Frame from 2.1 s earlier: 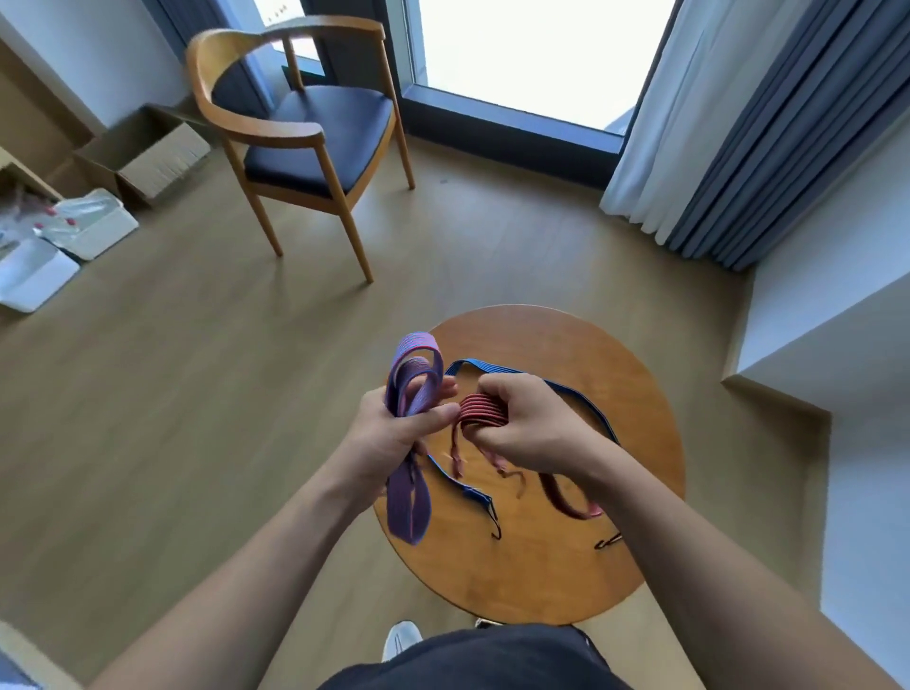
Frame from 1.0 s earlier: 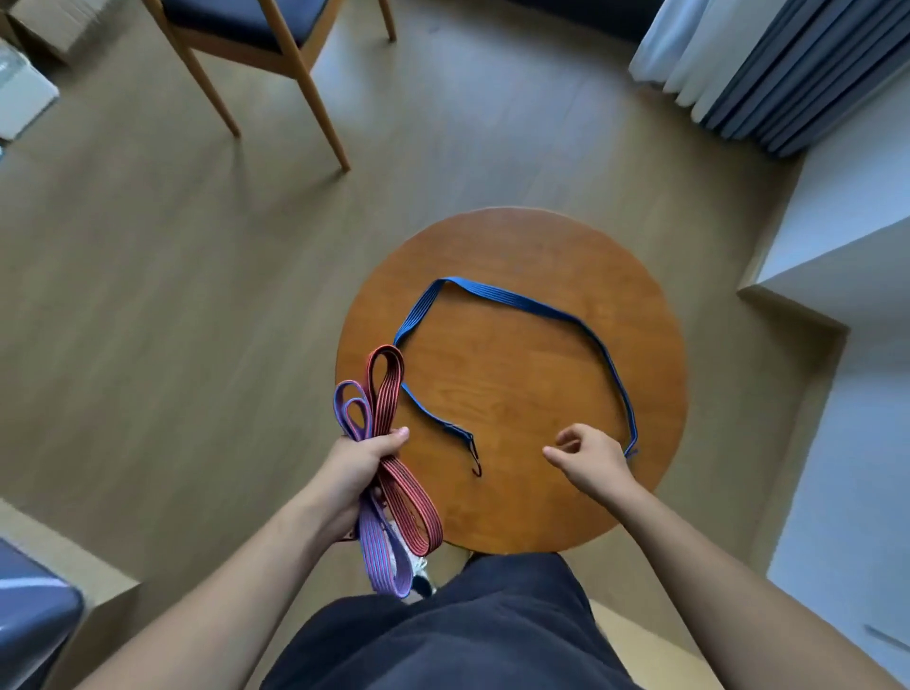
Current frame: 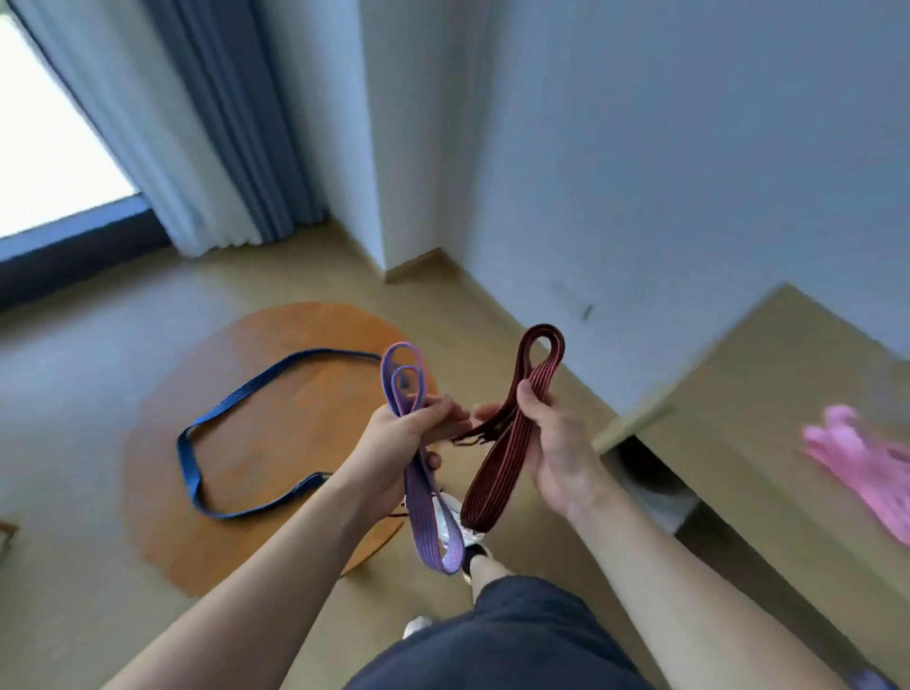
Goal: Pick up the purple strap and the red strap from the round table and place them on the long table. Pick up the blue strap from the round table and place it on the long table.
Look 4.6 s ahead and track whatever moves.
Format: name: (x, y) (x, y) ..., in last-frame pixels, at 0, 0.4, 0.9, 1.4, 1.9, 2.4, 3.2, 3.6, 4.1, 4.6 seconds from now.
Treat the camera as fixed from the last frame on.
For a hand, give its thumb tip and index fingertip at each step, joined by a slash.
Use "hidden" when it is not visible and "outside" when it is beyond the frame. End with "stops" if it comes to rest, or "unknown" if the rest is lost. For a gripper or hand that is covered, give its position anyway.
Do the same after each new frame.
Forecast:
purple strap with hooks: (417, 462) (684, 559) outside outside outside outside outside stops
red striped strap with hooks: (515, 427) (885, 630) outside outside outside outside stops
left hand: (452, 405)/(457, 413) (777, 495)/(747, 551) outside outside outside outside outside outside outside (339, 513)/(311, 508)
right hand: (517, 383)/(495, 399) (902, 563)/(890, 580) outside outside outside outside outside outside (526, 644)/(499, 584) (400, 428)/(383, 408)

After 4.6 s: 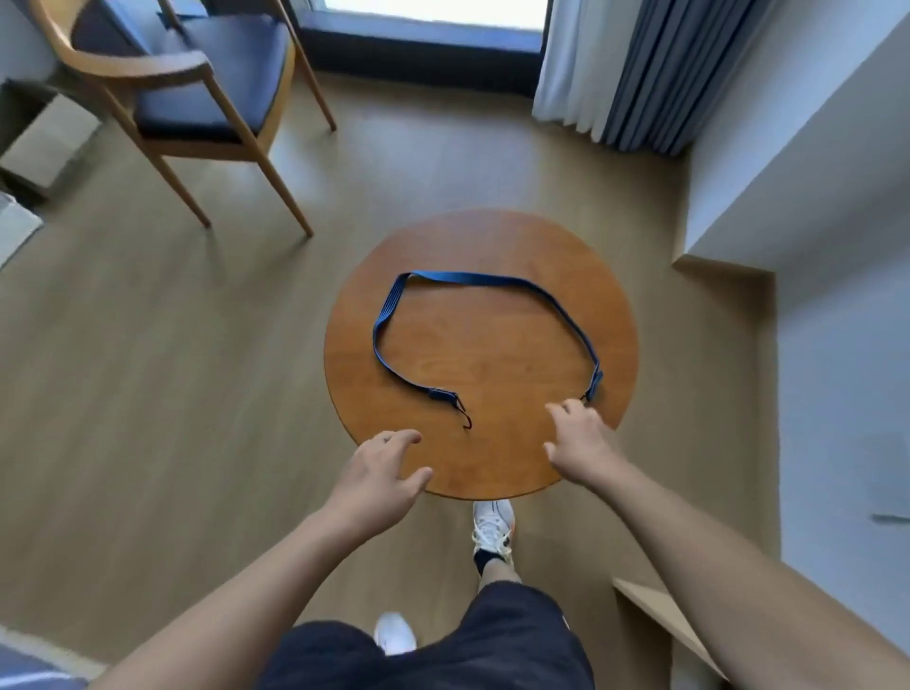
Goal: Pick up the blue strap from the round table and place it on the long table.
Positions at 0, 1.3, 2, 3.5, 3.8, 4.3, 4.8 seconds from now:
blue striped strap with hooks: (462, 277) (425, 318) (521, 459) hidden hidden hidden hidden
left hand: (429, 464)/(418, 432) (401, 201)/(417, 184) (550, 542)/(529, 524) unknown
right hand: (543, 440)/(548, 405) (453, 232)/(443, 234) (524, 507)/(585, 406) unknown

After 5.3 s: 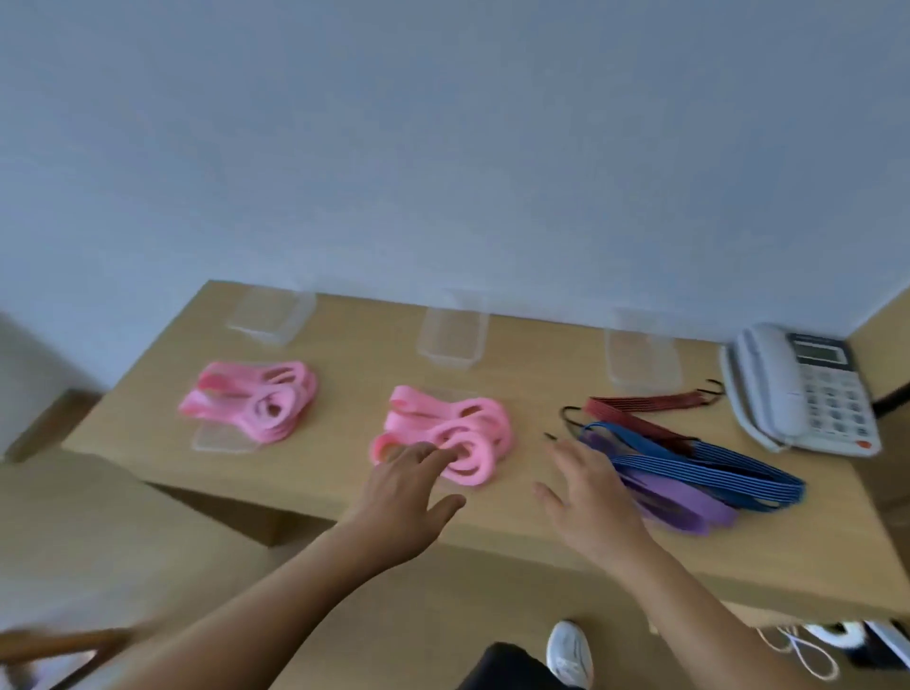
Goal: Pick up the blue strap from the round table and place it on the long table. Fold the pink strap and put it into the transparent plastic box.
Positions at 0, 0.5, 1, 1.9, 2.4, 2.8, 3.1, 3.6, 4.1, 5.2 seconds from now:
pink strap with ring handles: (253, 398) (253, 398) (253, 398) (168, 275) (48, 234) (67, 233) (61, 251) (108, 243) (118, 253) (101, 236)
left hand: (461, 491)/(455, 449) (200, 528)/(197, 494) (198, 419)/(198, 400) (160, 238)/(166, 253) outside/(25, 156) outside/(38, 154) (17, 159)/(19, 153) outside/(65, 171) (77, 173)/(92, 171) (29, 158)/(76, 180)
right hand: (537, 491)/(547, 449) (299, 501)/(316, 462) (282, 397)/(296, 383) (118, 160)/(100, 141) (19, 142)/outside (16, 143)/outside (13, 147)/(16, 158) (57, 164)/(60, 169) (71, 158)/(64, 151) (70, 169)/(55, 165)

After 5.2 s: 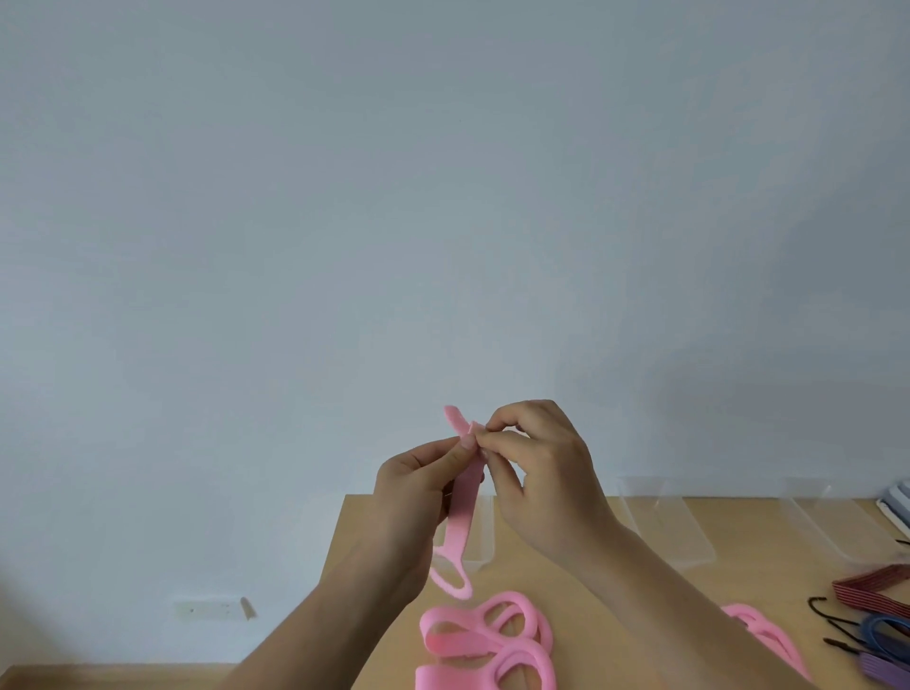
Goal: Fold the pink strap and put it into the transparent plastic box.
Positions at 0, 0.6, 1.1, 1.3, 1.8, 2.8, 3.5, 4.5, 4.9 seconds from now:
pink strap with ring handles: (464, 498) (465, 500) (468, 504) (467, 505) (470, 504) (481, 503) (473, 535) (479, 523) (461, 535)
left hand: (472, 436)/(489, 448) (471, 451)/(485, 474) (459, 442)/(483, 462) (469, 467)/(486, 464) (472, 455)/(485, 480) (483, 464)/(503, 473) (473, 467)/(495, 494) (480, 495)/(494, 510) (452, 511)/(469, 519)
right hand: (493, 439)/(478, 437) (486, 438)/(482, 442) (484, 453)/(469, 450) (489, 454)/(478, 449) (484, 441)/(475, 442) (501, 455)/(490, 457) (485, 483)/(473, 477) (477, 496)/(481, 492) (464, 515)/(456, 495)

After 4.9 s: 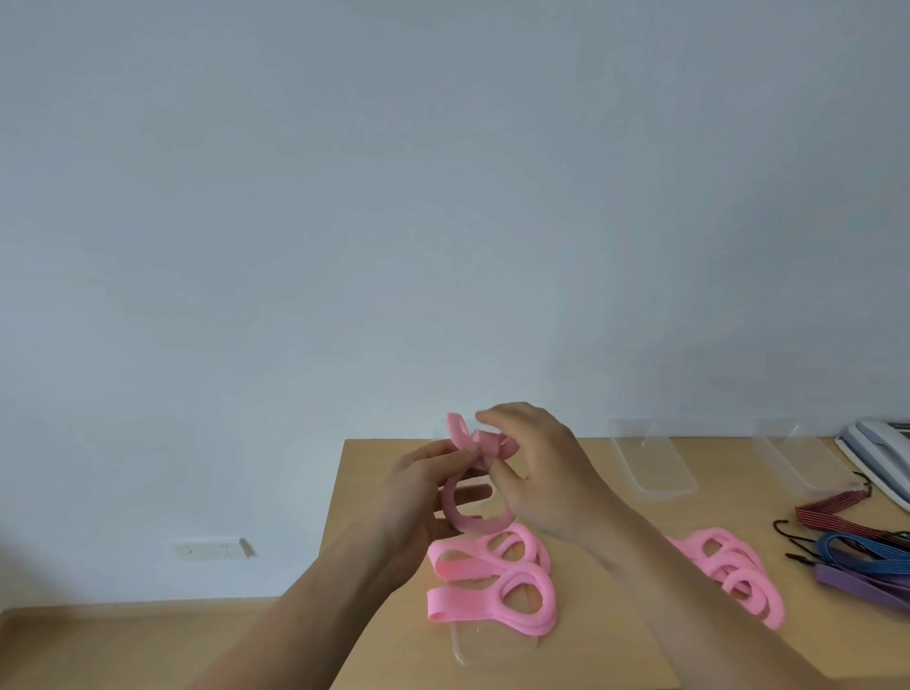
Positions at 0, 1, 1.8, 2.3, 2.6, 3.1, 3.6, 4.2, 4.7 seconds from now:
pink strap with ring handles: (481, 469) (432, 524) (452, 452) (461, 446) (462, 448) (462, 448) (462, 448) hidden hidden
pink strap with ring handles: (492, 603) (492, 603) (492, 603) (492, 603) (492, 603) (482, 572) (453, 503) (455, 461) (512, 474)
left hand: (477, 445)/(490, 454) (432, 479)/(444, 502) (437, 492)/(437, 490) (430, 485)/(426, 489) (425, 531)/(428, 531) (453, 562)/(450, 539) (468, 482)/(460, 514) (475, 396)/(499, 403) (514, 389)/(546, 408)
right hand: (487, 449)/(478, 432) (439, 535)/(432, 517) (465, 456)/(458, 448) (474, 447)/(464, 435) (528, 552)/(539, 544) (508, 537)/(500, 530) (506, 405)/(484, 400) (494, 398)/(476, 390) (522, 404)/(528, 384)

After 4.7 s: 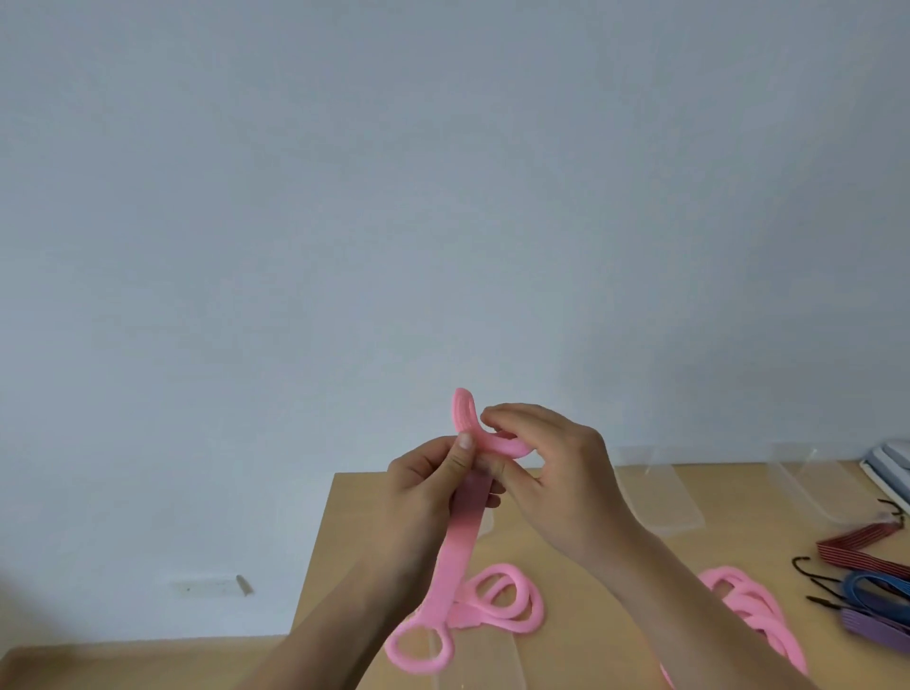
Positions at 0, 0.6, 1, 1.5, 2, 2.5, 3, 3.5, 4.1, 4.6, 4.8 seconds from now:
pink strap with ring handles: (464, 526) (488, 486) (489, 552) (473, 513) (467, 521) (454, 532) (457, 524) (459, 520) (454, 518) (454, 530) (439, 544)
left hand: (467, 432)/(507, 449) (483, 434)/(523, 450) (484, 437)/(507, 469) (479, 476)/(494, 467) (472, 469)/(488, 489) (468, 457)/(484, 487) (464, 478)/(483, 485) (466, 459)/(479, 481) (457, 486)/(470, 468) (458, 488)/(468, 491) (447, 480)/(469, 517)
right hand: (480, 446)/(488, 424) (501, 440)/(499, 438) (500, 455)/(498, 462) (495, 462)/(482, 449) (486, 458)/(478, 454) (488, 463)/(481, 467) (476, 466)/(468, 462) (477, 459)/(473, 454) (473, 468)/(462, 458) (470, 485)/(460, 470) (460, 482)/(452, 468)

